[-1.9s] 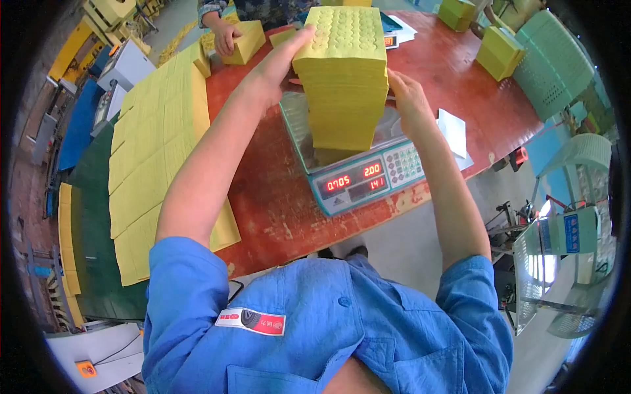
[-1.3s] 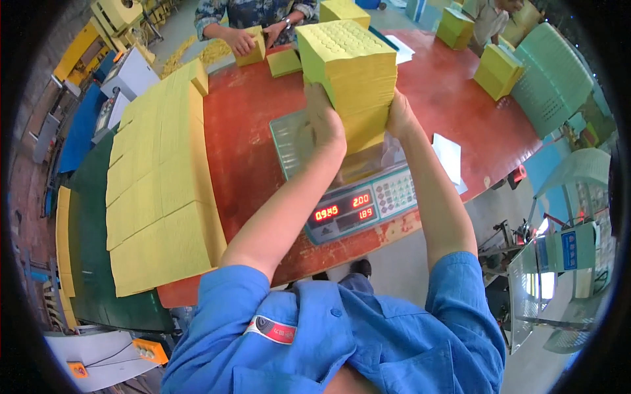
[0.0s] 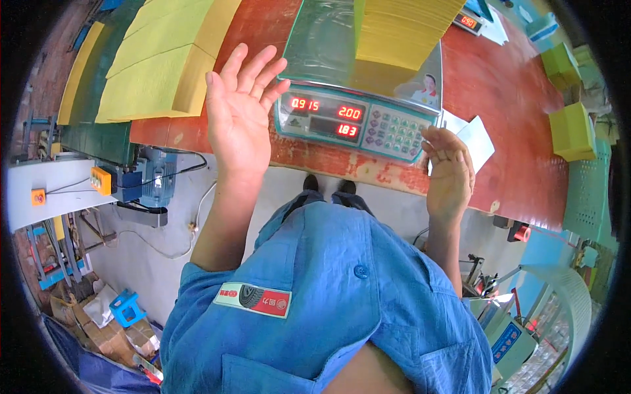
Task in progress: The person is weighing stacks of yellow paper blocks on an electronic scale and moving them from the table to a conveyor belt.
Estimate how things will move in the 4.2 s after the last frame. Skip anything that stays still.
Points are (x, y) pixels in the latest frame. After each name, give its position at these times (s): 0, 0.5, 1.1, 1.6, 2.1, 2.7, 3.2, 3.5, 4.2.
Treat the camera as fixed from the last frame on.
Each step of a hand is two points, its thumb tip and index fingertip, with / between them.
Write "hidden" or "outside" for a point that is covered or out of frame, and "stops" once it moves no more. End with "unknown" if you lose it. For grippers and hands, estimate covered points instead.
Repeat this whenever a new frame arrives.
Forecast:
tall yellow paper stack: (399, 28) (399, 28) (401, 1) (407, 26) (412, 31) (466, 80) (535, 129) (550, 124) (565, 126)
left hand: (206, 76)/(250, 47) (211, 57)/(259, 37) (352, 2)/(363, 8) (354, 34)/(366, 33) outside/(407, 0) (482, 42)/(479, 63) (548, 127)/(539, 125) (564, 125)/(548, 112) (558, 144)/(577, 137)
right hand: (460, 154)/(443, 132) (442, 156)/(429, 138) (443, 33)/(429, 23) (452, 78)/(437, 57) (428, 118)/(425, 110) (469, 146)/(451, 134) (531, 158)/(519, 150) (546, 153)/(540, 148) (537, 146)/(539, 150)

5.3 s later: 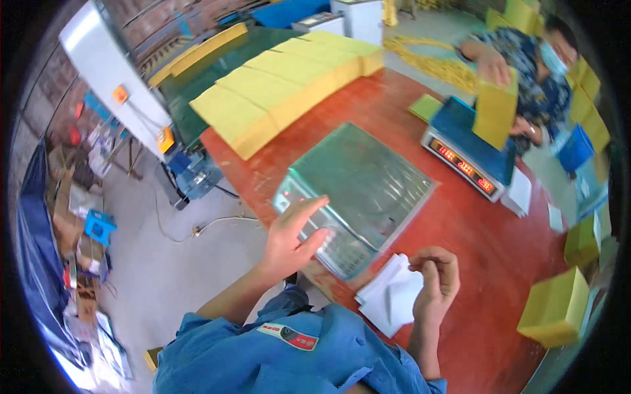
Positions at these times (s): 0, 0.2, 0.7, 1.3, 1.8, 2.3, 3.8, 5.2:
yellow paper block: (244, 130) (244, 130) (249, 131) (253, 138) (242, 198) (318, 152) (321, 172) (321, 172)
yellow paper block: (279, 100) (279, 100) (279, 100) (279, 100) (279, 100) (279, 100) (280, 129) (237, 159)
left hand: (322, 233)/(324, 203) (240, 200)/(240, 182) (254, 130)/(252, 114) (254, 146)/(253, 125) (225, 208)/(230, 180) (299, 160)/(320, 158) (274, 130)/(284, 119) (219, 147)/(242, 149)
right hand: (430, 262)/(428, 254) (324, 212)/(321, 203) (282, 138)/(292, 135) (295, 141)/(296, 144) (250, 223)/(250, 213) (311, 168)/(316, 148) (296, 128)/(304, 129) (253, 180)/(280, 172)

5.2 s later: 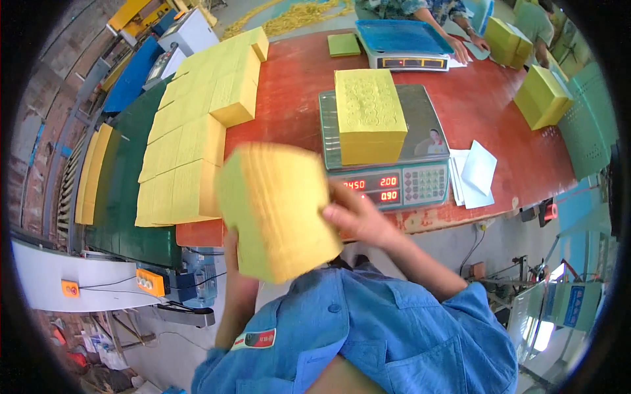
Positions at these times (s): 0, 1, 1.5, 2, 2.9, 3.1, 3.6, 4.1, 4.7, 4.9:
yellow paper block: (370, 116) (370, 116) (370, 116) (370, 116) (365, 140) (366, 157) (387, 165) (461, 166) (511, 117) (518, 115)
yellow paper block: (278, 212) (366, 77) (367, 91) (367, 91) (367, 72) (370, 91) (409, 105) (468, 101) (517, 83) (528, 85)
left hand: (236, 226)/(256, 205) (333, 51)/(344, 65) (286, 149)/(310, 127) (269, 186)/(300, 158) (327, 68)/(342, 74) (348, 105)/(356, 99) (342, 72)/(373, 84) (446, 80)/(452, 98) (524, 91)/(507, 92) (536, 93)/(515, 89)
right hand: (323, 210)/(319, 183) (401, 81)/(390, 79) (423, 152)/(414, 136) (454, 203)/(446, 187) (405, 108)/(395, 98) (411, 132)/(405, 115) (432, 183)/(424, 176) (478, 162)/(463, 154) (521, 127)/(515, 124) (521, 134)/(523, 128)

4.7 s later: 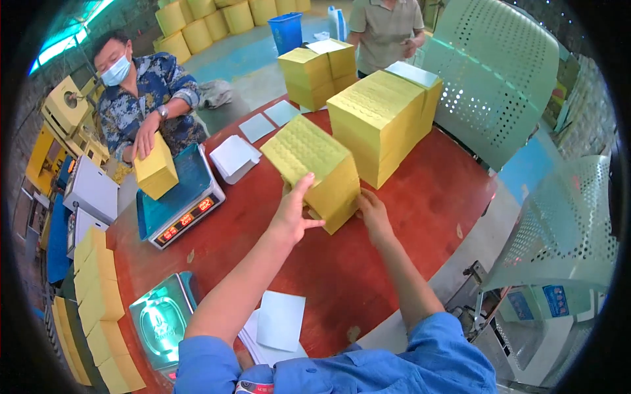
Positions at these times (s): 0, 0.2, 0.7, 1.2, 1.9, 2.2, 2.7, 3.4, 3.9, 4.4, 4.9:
yellow paper block: (330, 202) (344, 188) (338, 176) stops
yellow paper block: (308, 160) (332, 143) stops
yellow paper block: (111, 292) (111, 292) (111, 292) (111, 292) (127, 306) (145, 343) (164, 377) outside (148, 331) (139, 311) (149, 314)
left hand: (310, 176)/(304, 178) (340, 155)/(320, 159) (304, 246)/(284, 215) (131, 352)/(125, 345) (119, 347)/(115, 339) (138, 366)/(130, 359) outside outside (129, 354)/(139, 335) (131, 325)/(136, 310) (153, 316)/(160, 305)
right hand: (357, 199)/(352, 194) (362, 208)/(368, 191) (305, 269)/(297, 241) (125, 339)/(113, 327) (107, 303)/(105, 294) (124, 338)/(120, 328) (151, 373)/(154, 363) outside (164, 341)/(165, 332) (146, 329)/(144, 311) (126, 321)/(123, 313)

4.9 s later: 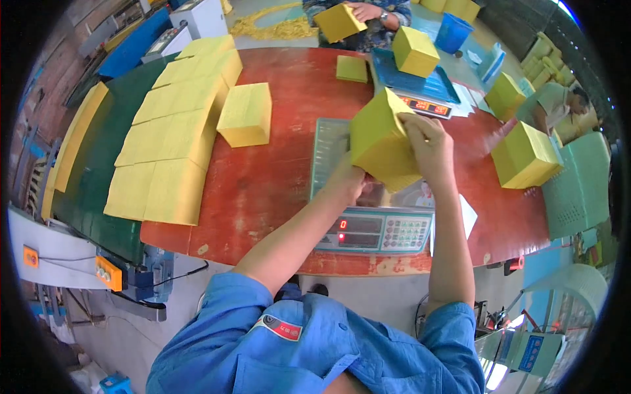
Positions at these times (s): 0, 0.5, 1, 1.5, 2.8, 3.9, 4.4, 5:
yellow paper block: (386, 140) (378, 153) (378, 153) (378, 153) (378, 153) (374, 179) (377, 179) (376, 173)
yellow paper block: (246, 114) (249, 116) (258, 197) (241, 234) (397, 113) (387, 111) (393, 115) (398, 121)
left hand: (378, 145)/(380, 142) (243, 91)/(239, 89) (279, 176)/(287, 161) (221, 271)/(231, 264) (382, 89)/(382, 95) (373, 84)/(366, 89) (357, 87)/(355, 93) (328, 119)/(347, 117)
right hand: (411, 126)/(406, 116) (379, 167)/(376, 153) (294, 214)/(291, 191) (249, 230)/(260, 212) (423, 121)/(410, 114) (415, 127)/(406, 116) (418, 130)/(409, 120) (439, 148)/(415, 136)

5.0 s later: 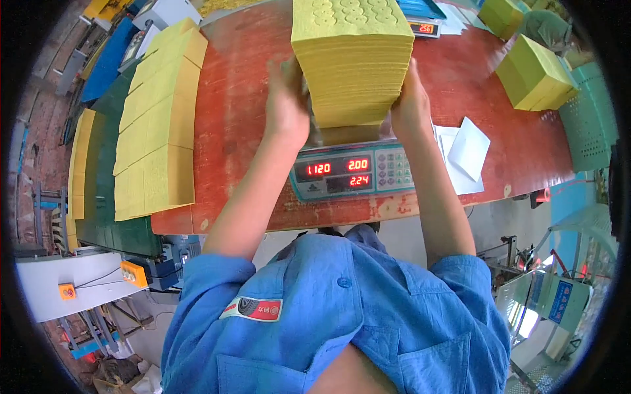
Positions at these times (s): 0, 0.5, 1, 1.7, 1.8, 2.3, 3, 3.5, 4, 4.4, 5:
yellow paper block: (350, 103) (351, 104) (351, 104) (354, 111) (361, 115) (371, 131) (442, 125) (489, 95) (510, 86) (498, 79) (498, 79)
yellow paper block: (352, 39) (352, 63) (352, 63) (348, 36) (355, 43) (378, 57) (434, 61) (488, 56) (512, 52) (514, 58) (514, 58)
left hand: (269, 60)/(302, 53) (221, 139)/(262, 114) (232, 134)/(271, 114) (311, 80)/(319, 73) (315, 92)/(326, 85) (298, 39)/(327, 38) (405, 45)/(417, 57) (501, 61)/(490, 66) (518, 60)/(498, 58) (506, 79)/(481, 62) (172, 202)/(160, 197)
right hand: (417, 61)/(389, 54) (463, 146)/(433, 117) (455, 155)/(431, 131) (401, 92)/(384, 77) (411, 103)/(394, 86) (417, 154)/(411, 141) (468, 136)/(452, 127) (505, 99)/(491, 96) (502, 121)/(503, 112) (514, 113)/(502, 103) (186, 185)/(174, 170)

